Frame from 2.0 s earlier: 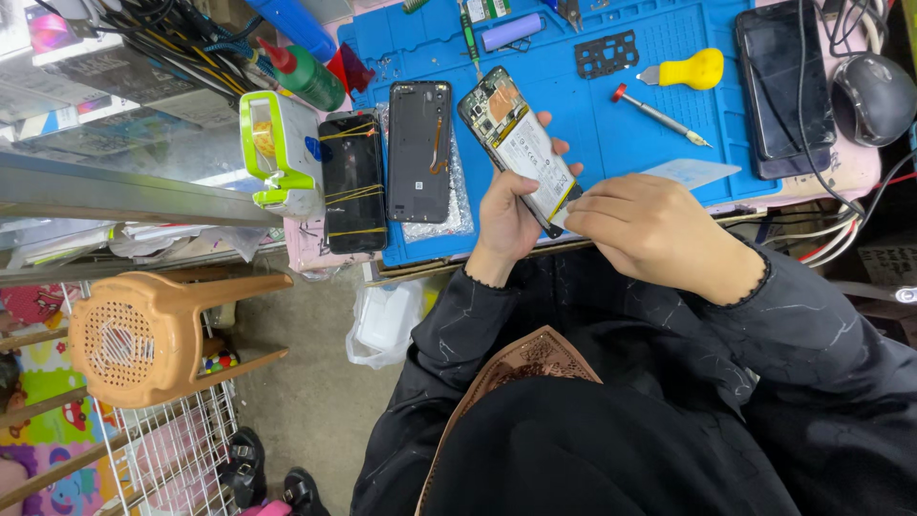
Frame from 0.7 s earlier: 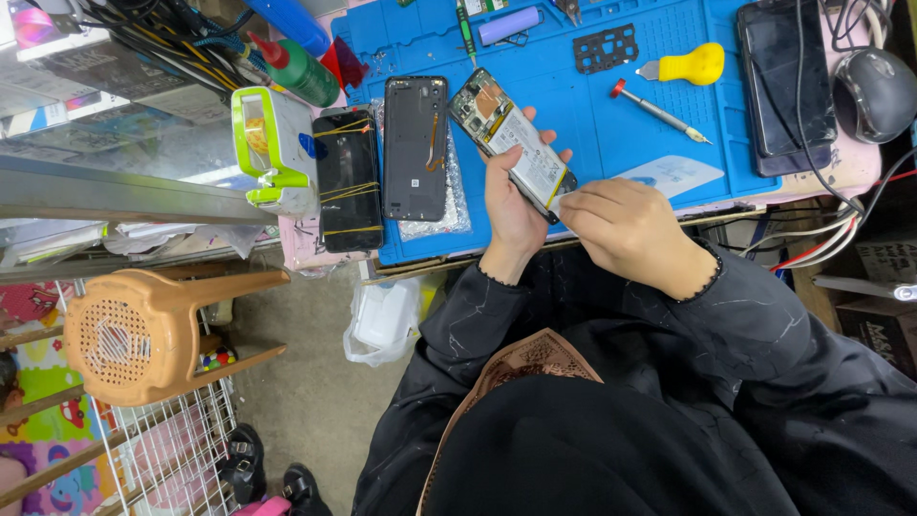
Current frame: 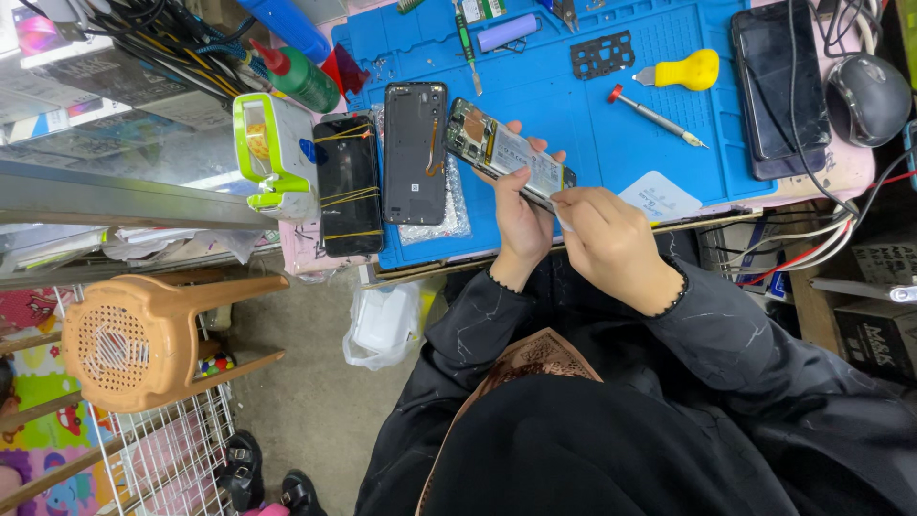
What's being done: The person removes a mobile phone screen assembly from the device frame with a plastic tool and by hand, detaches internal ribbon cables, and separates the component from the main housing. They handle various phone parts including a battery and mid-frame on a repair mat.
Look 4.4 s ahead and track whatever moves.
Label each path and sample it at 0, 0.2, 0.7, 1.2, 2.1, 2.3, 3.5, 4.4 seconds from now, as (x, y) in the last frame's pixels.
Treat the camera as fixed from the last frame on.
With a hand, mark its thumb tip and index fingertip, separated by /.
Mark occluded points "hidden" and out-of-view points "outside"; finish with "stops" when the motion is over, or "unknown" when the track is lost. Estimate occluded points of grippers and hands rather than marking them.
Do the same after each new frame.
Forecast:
white phone battery with yellow edges: (524, 163) (527, 160) (532, 162) (531, 164) (531, 164) (532, 163) (559, 122) (577, 131)
white printed plastic card: (643, 202) (648, 194) (660, 191) (656, 195) (662, 200) (653, 203) (620, 155) (672, 166)
left hand: (521, 168)/(509, 128) (537, 171)/(488, 133) (563, 185)/(489, 133) (562, 187)/(486, 134) (554, 179)/(487, 135) (556, 175)/(494, 134) (518, 171)/(520, 133) (505, 166)/(523, 115)
right hand: (567, 219)/(565, 213) (567, 210)/(572, 213) (576, 206)/(578, 208) (579, 209)/(578, 209) (573, 208)/(567, 183) (575, 194)/(571, 183) (609, 133)/(613, 127) (596, 166)/(586, 146)

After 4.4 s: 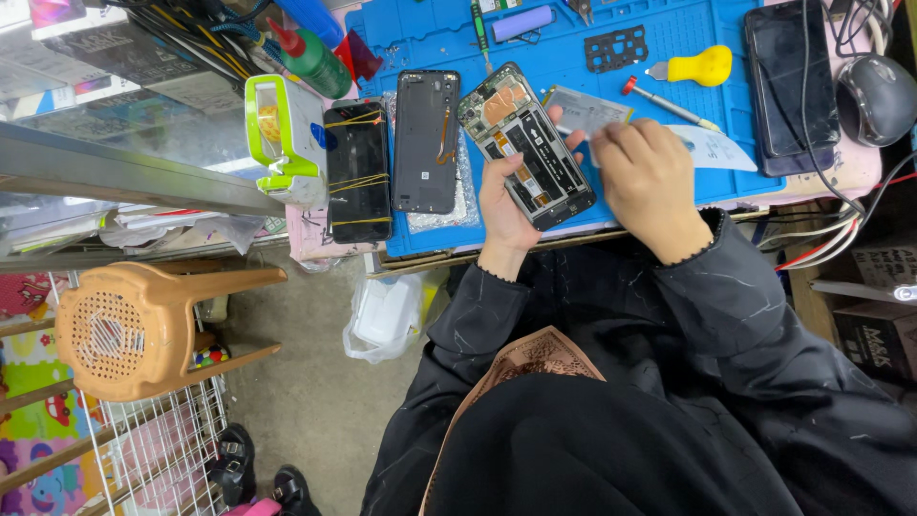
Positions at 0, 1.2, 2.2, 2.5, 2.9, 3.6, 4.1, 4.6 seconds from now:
opened phone frame with screen: (526, 146) (555, 140) (571, 136) (577, 135) (579, 139) (577, 142) (569, 141) (564, 135)
white printed plastic card: (691, 146) (678, 73) stops
left hand: (517, 155)/(535, 106) (574, 194)/(552, 112) (552, 161)/(564, 129) (554, 159)/(567, 126) (559, 161)/(570, 128) (552, 156)/(573, 131) (521, 146)/(563, 136) (505, 144)/(556, 131)
right hand: (607, 158)/(598, 136) (661, 110)/(660, 106) (603, 178)/(607, 149) (592, 125)/(591, 118) (589, 114)/(587, 111) (588, 111)/(588, 111) (596, 129)/(588, 107) (591, 175)/(578, 170)

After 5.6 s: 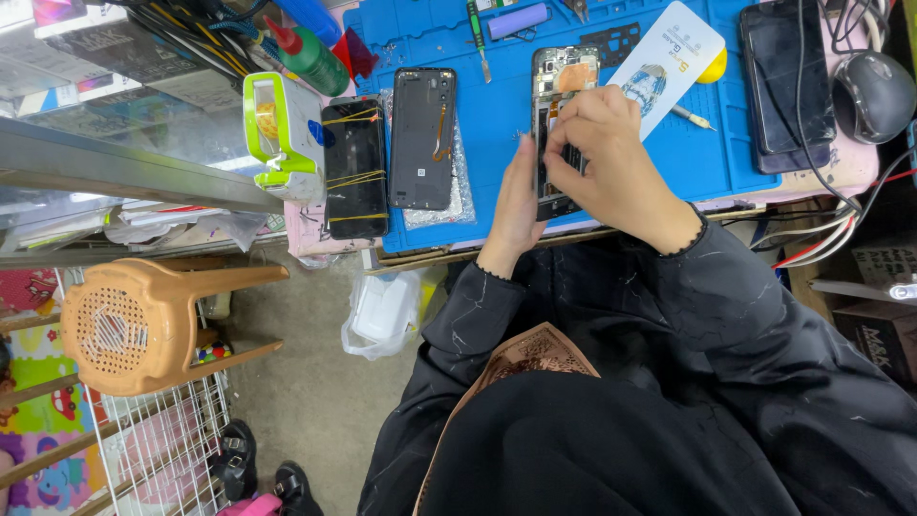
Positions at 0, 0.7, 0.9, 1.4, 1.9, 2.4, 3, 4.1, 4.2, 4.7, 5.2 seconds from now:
left hand: (521, 139)/(558, 127) (531, 141)/(564, 134) (520, 138)/(560, 128) (514, 138)/(563, 128) (501, 133)/(562, 110) (505, 131)/(559, 110) (509, 132)/(559, 113) (504, 134)/(554, 110) (505, 133)/(555, 110) (520, 138)/(561, 128) (520, 140)/(556, 132)
right hand: (549, 163)/(557, 159) (556, 143)/(563, 141) (563, 166)/(564, 145) (552, 153)/(556, 144) (640, 129)/(655, 129) (657, 188)/(662, 183) (692, 158)/(690, 134) (692, 157)/(701, 142) (692, 153)/(696, 139) (576, 122)/(563, 88) (563, 129)/(567, 117)

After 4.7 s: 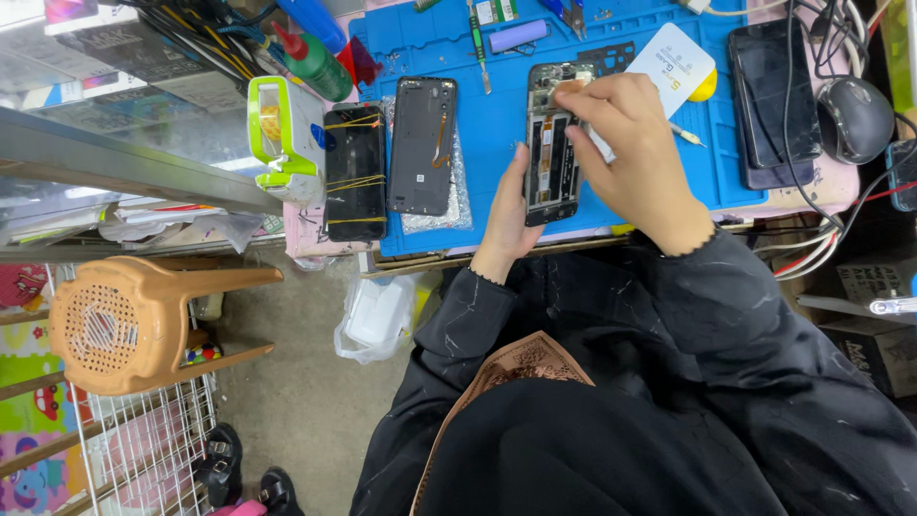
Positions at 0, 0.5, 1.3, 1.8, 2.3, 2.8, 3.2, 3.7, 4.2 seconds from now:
opened phone frame with screen: (556, 143) (554, 143) (529, 137) (543, 129) (546, 128) (548, 131) (548, 129) stops
left hand: (520, 147)/(561, 139) (520, 149)/(555, 143) (500, 144)/(538, 112) (570, 179)/(543, 114) (585, 184)/(548, 114) (583, 180)/(547, 111) (583, 178)/(542, 110) (579, 181)/(543, 106) (578, 186)/(545, 108)
right hand: (575, 133)/(564, 101) (563, 139)/(567, 128) (591, 215)/(621, 185) (563, 209)/(576, 175) (574, 208)/(577, 179) (575, 209)/(576, 180) (580, 205)/(578, 176) (586, 203)/(581, 181) (596, 202)/(588, 183)

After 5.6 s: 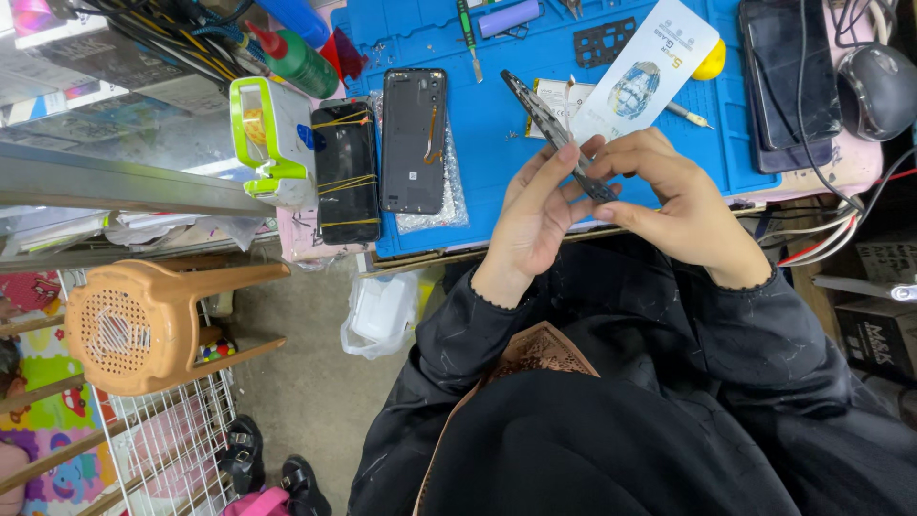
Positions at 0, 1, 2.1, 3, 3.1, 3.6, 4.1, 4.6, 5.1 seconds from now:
opened phone frame with screen: (559, 136) (566, 134) (562, 130) (534, 128) (534, 129) (533, 130) (531, 141) (517, 118) (516, 123)
white printed plastic card: (645, 76) (645, 76) (645, 76) (645, 76) (645, 76) (645, 76) (645, 76) (648, 74) (651, 135)
left hand: (564, 152)/(581, 141) (603, 216)/(560, 104) (598, 213)/(543, 97) (563, 155)/(552, 122) (560, 154)/(551, 121) (552, 167)/(548, 123) (555, 175)/(538, 131) (565, 188)/(499, 98) (570, 182)/(488, 102)
right hand: (599, 217)/(592, 175) (601, 196)/(584, 156) (593, 187)/(566, 171) (583, 191)/(568, 151) (583, 189)/(568, 154) (582, 191)/(568, 158) (583, 219)/(572, 182) (624, 151)/(588, 115) (638, 148)/(642, 131)

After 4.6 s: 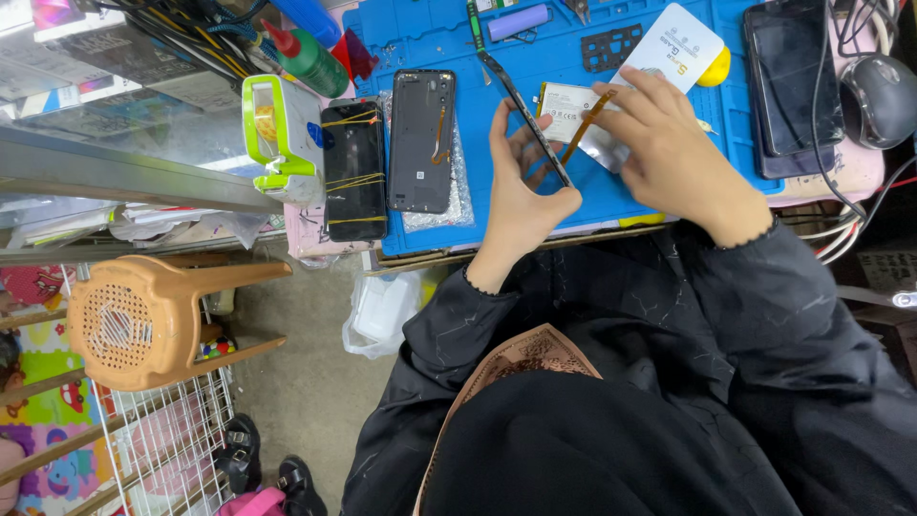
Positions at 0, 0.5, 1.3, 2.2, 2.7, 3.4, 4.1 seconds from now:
opened phone frame with screen: (526, 122) (524, 127) (520, 136) (501, 163) (505, 163) (514, 174) (509, 153)
white printed plastic card: (655, 82) (655, 140) (601, 195) (601, 193) (600, 196) (590, 178) (617, 186)
left hand: (571, 192)/(508, 102) (577, 185)/(498, 106) (586, 175)/(490, 127) (568, 181)/(483, 131) (572, 179)/(485, 134) (580, 180)/(516, 162) (575, 177)/(512, 150)
right hand: (630, 156)/(595, 120) (644, 152)/(649, 135) (607, 201)/(603, 184) (610, 197)/(603, 186) (610, 201)/(602, 184) (594, 190)/(594, 175) (610, 184)/(610, 174)

